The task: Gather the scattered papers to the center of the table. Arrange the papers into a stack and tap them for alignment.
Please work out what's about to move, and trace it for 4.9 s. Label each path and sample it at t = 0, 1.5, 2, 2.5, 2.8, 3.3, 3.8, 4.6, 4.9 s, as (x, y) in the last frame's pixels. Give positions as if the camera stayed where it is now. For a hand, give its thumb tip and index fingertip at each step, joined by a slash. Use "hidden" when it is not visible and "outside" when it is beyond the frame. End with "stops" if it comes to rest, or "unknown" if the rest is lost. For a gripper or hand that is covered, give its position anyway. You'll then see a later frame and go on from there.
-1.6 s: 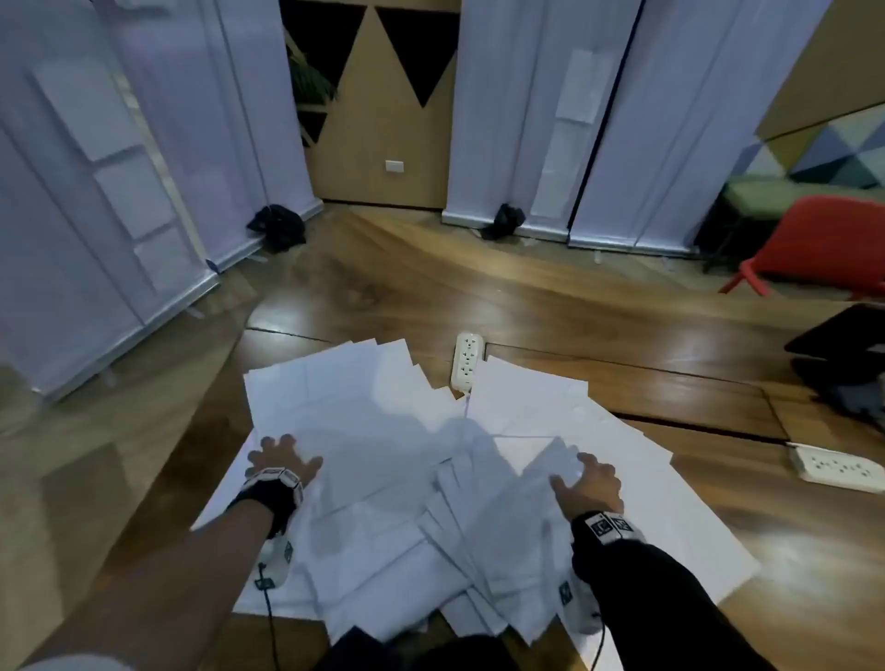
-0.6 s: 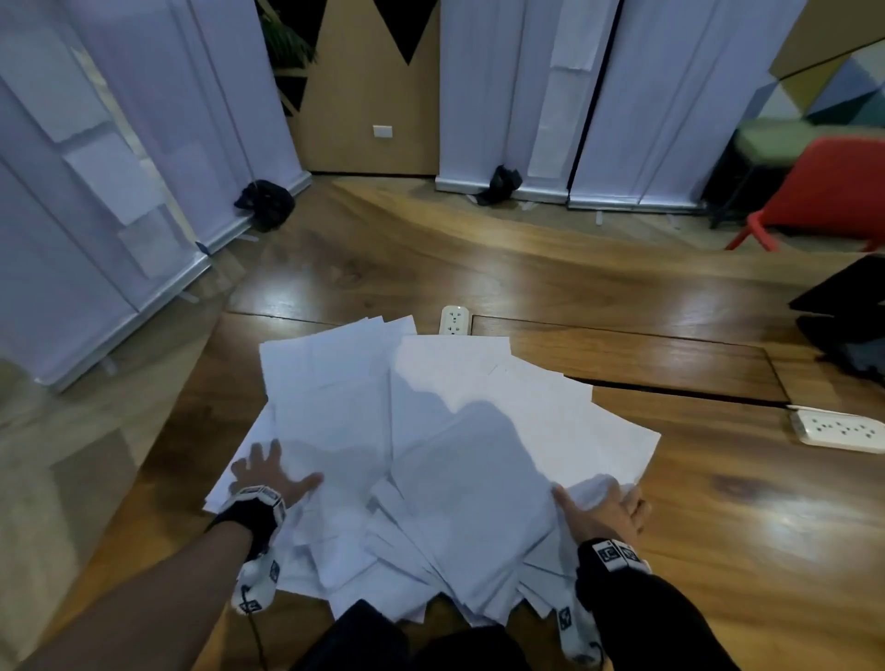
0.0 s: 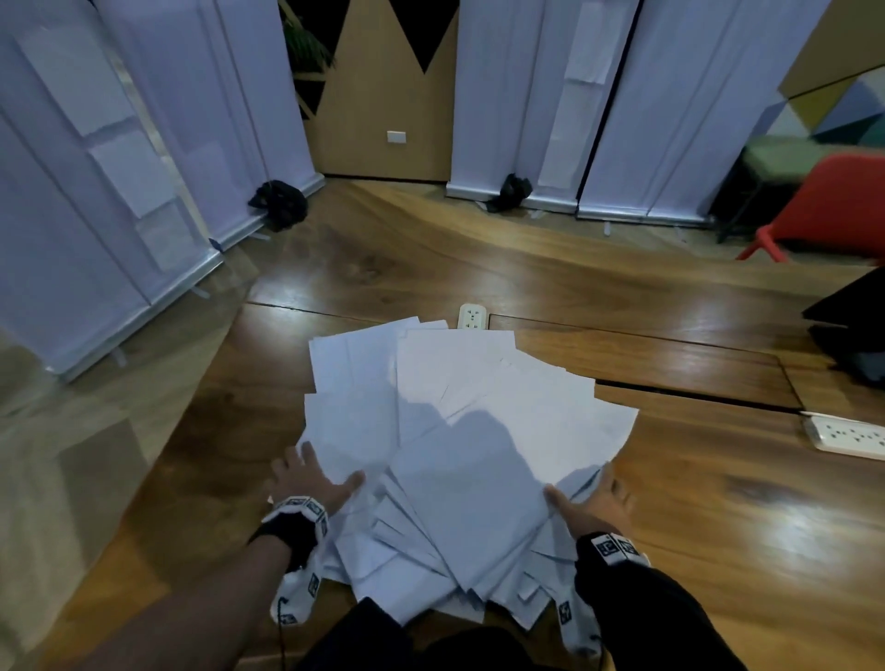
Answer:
stack of white paper sheets: (449, 470) (478, 463) (458, 456) (465, 456) (457, 458) (464, 459) (469, 455) (482, 447) (485, 453)
left hand: (363, 473)/(305, 444) (439, 436)/(428, 432) (419, 427)/(386, 426) (432, 429)/(406, 422) (413, 440)/(391, 423) (411, 432)/(385, 425) (455, 446)/(418, 428) (475, 431)/(478, 418) (453, 438)/(445, 432)
right hand: (548, 487)/(612, 468) (578, 464)/(586, 464) (579, 459)/(581, 456) (590, 459)/(614, 465) (652, 453)/(655, 452) (549, 438)/(567, 432) (513, 455)/(552, 440) (544, 426)/(554, 432) (522, 452)/(542, 461)

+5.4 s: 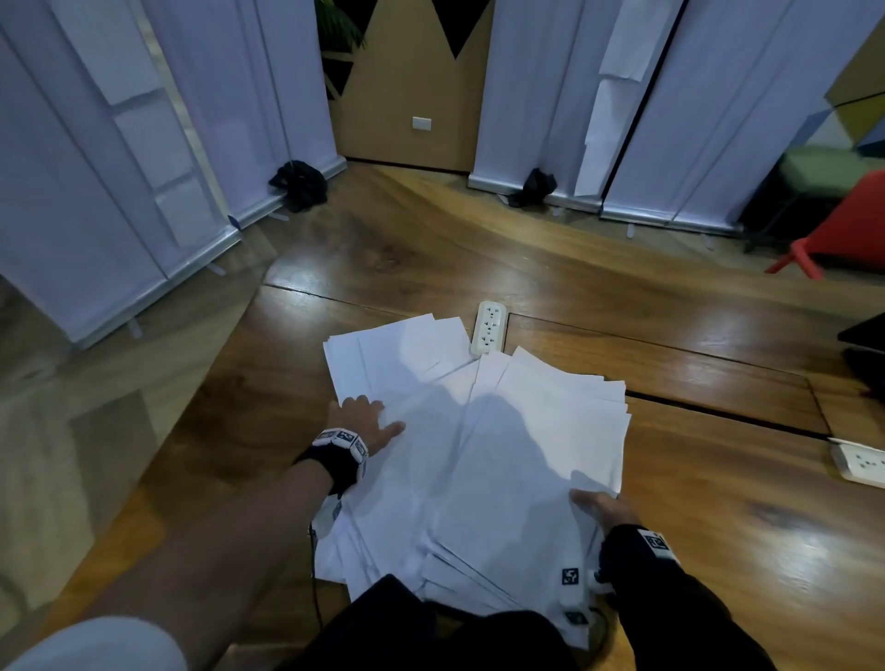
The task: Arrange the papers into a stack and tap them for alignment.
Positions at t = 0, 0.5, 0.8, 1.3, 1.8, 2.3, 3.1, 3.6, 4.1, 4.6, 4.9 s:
stack of white paper sheets: (487, 473) (498, 477) (489, 474) (499, 480) (503, 469) (507, 485) (480, 484) (481, 488) (497, 475) (493, 488) (493, 485)
left hand: (404, 423)/(380, 403) (437, 461)/(410, 430) (382, 424)/(369, 414) (364, 307)/(351, 288) (494, 460)/(466, 438) (381, 441)/(348, 435) (394, 447)/(385, 460) (398, 427)/(399, 442) (469, 453)/(467, 440) (396, 419)/(346, 418) (410, 420)/(375, 426)
right hand: (568, 495)/(595, 503) (566, 490)/(595, 502) (563, 491)/(589, 506) (567, 489)/(587, 493) (555, 493)/(571, 496) (600, 504)/(623, 500) (543, 474)/(556, 481) (552, 514)/(558, 515) (543, 498)/(547, 503) (577, 488)/(588, 498) (573, 490)/(585, 494)

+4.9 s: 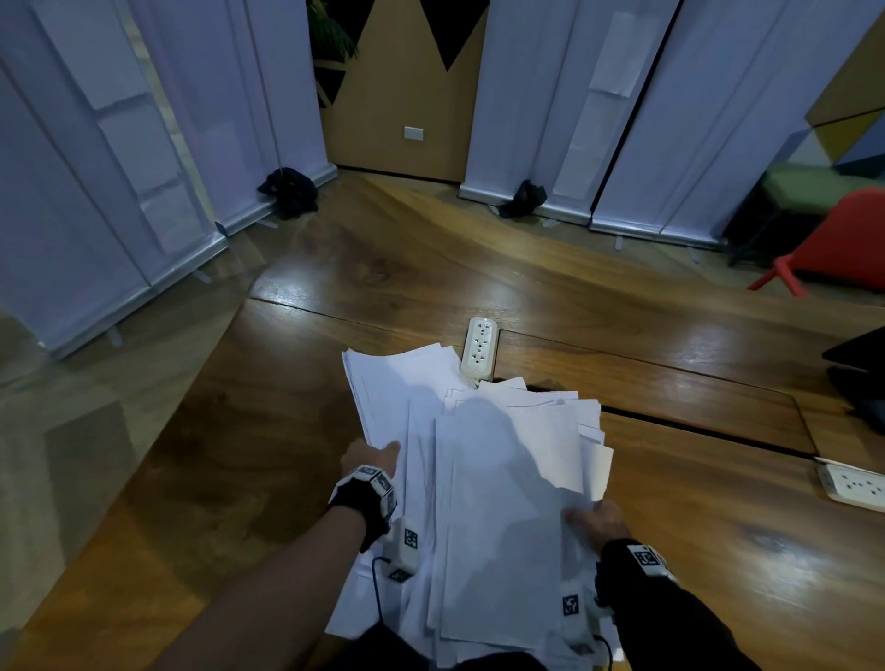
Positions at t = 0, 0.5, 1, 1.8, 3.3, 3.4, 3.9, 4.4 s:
left hand: (399, 442)/(363, 447) (345, 346)/(330, 349) (430, 416)/(423, 417) (398, 464)/(368, 460) (317, 306)/(304, 294) (325, 262)/(304, 251) (477, 392)/(470, 368) (394, 426)/(384, 441)
right hand: (565, 515)/(577, 518) (563, 508)/(572, 520) (571, 472)/(576, 507) (545, 524)/(560, 525) (556, 522)/(568, 530) (557, 522)/(569, 529) (572, 460)/(563, 474) (546, 531)/(547, 523)

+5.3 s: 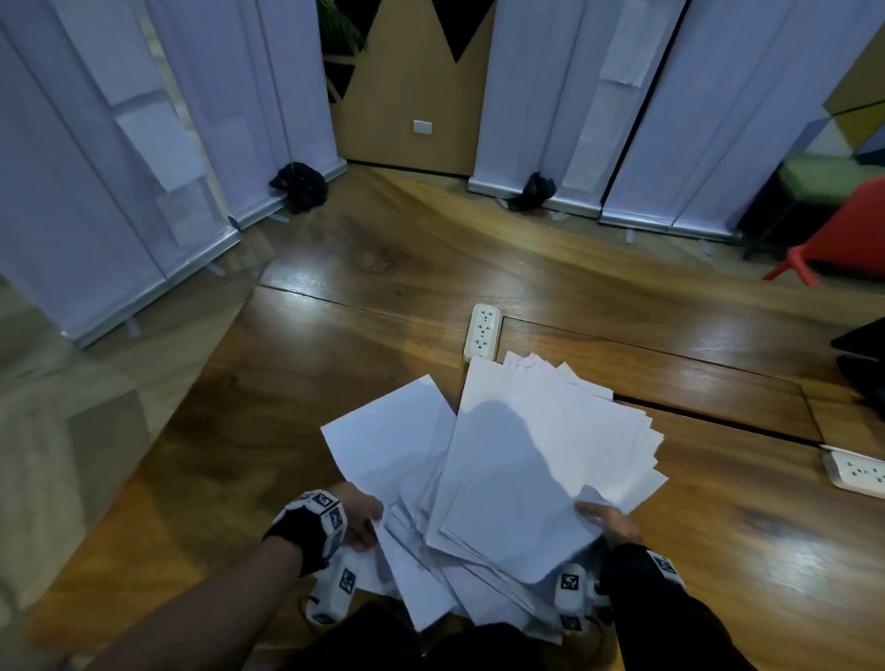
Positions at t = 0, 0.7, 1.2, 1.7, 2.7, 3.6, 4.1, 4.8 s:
stack of white paper sheets: (505, 484) (503, 486) (500, 465) (474, 489) (468, 487) (461, 462) (504, 331) (488, 350)
left hand: (377, 517)/(372, 531) (372, 485)/(358, 507) (374, 455)/(355, 467) (402, 476)/(377, 455) (411, 414)/(396, 437) (421, 444)/(415, 427) (424, 344)/(407, 315) (440, 369)/(435, 352)
right hand: (570, 514)/(570, 522) (573, 518)/(585, 527) (575, 491)/(584, 497) (526, 496)/(531, 496) (538, 481)/(537, 466) (513, 482)/(537, 472) (548, 382)/(575, 404) (530, 371)/(554, 358)

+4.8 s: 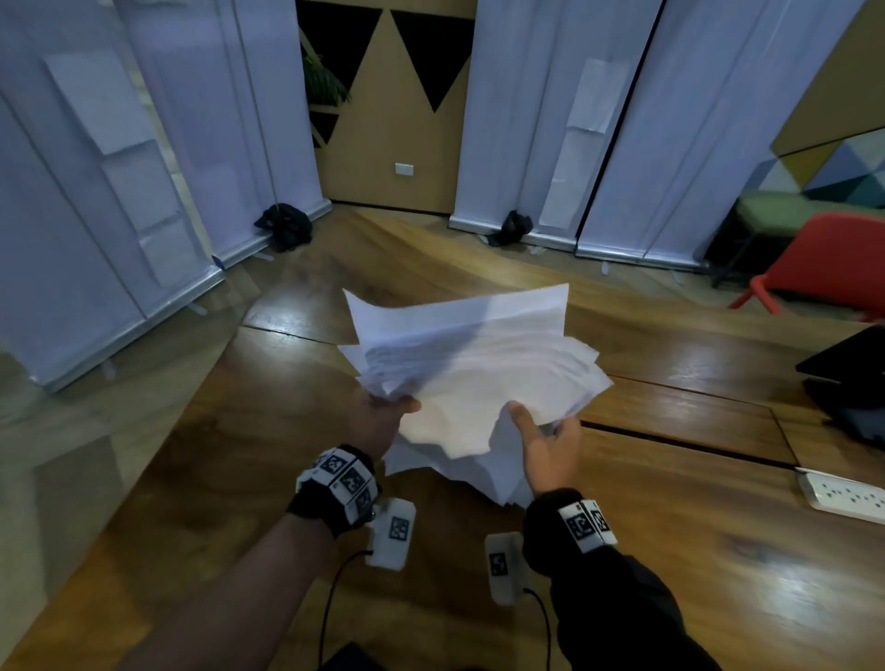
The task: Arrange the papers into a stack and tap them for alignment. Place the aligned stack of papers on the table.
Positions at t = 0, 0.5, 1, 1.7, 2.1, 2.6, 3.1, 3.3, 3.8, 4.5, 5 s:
stack of white paper sheets: (470, 387) (480, 385) (477, 400) (469, 398) (467, 406) (479, 385) (472, 394) stops
left hand: (424, 408)/(418, 391) (425, 383)/(415, 359) (424, 397)/(413, 373) (431, 405)/(421, 389) (421, 396)/(406, 370) (424, 384)/(423, 357) (430, 350)/(415, 343) (427, 323)/(409, 341) (422, 318)/(416, 340) (391, 308)/(406, 321) (382, 315)/(430, 333)
right hand: (511, 407)/(534, 393) (516, 404)/(544, 387) (517, 416)/(545, 395) (511, 404)/(521, 395) (521, 407)/(545, 378) (536, 384)/(554, 362) (551, 342)/(554, 356) (555, 335)/(569, 349) (565, 333)/(562, 347) (529, 385)/(550, 350) (525, 390)/(532, 370)

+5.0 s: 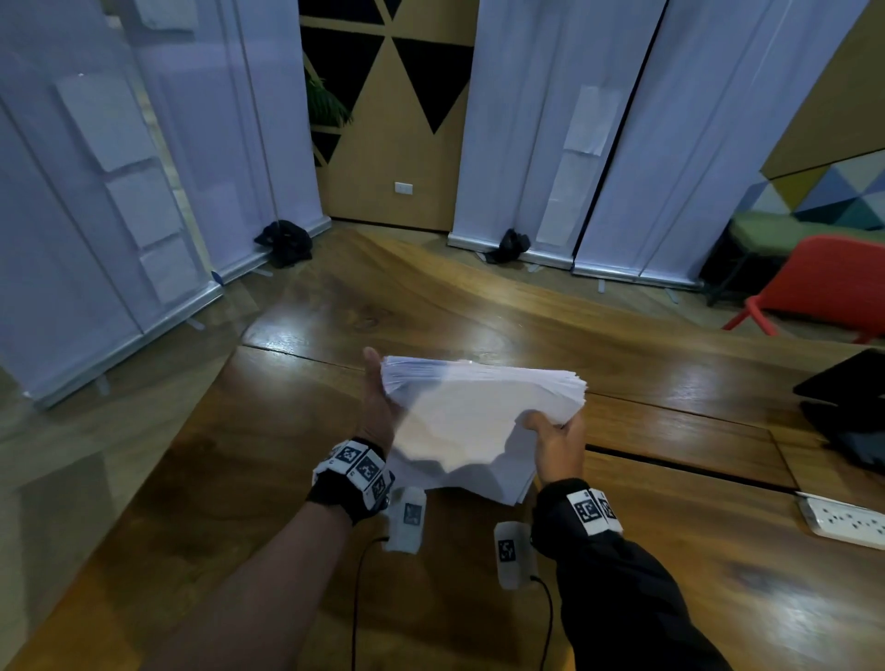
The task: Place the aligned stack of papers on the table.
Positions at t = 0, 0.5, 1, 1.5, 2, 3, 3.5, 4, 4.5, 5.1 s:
stack of white paper sheets: (470, 423) (483, 464) (463, 474) (428, 526) (428, 527) (450, 468) (449, 473) (449, 475) (438, 461) (442, 467)
left hand: (383, 341)/(429, 357) (455, 358)/(436, 297) (436, 441)/(429, 433) (369, 504)/(357, 509) (359, 513)/(346, 498) (363, 459)/(358, 438) (356, 466)/(348, 446) (364, 465)/(354, 442) (356, 446)/(350, 434) (372, 437)/(354, 420)
right hand: (525, 415)/(532, 395) (544, 393)/(545, 406) (517, 443)/(532, 426) (492, 561)/(498, 557) (509, 551)/(503, 528) (542, 440)/(555, 433) (559, 434)/(576, 438) (546, 432)/(574, 448) (505, 475)/(538, 441) (519, 477)/(529, 457)

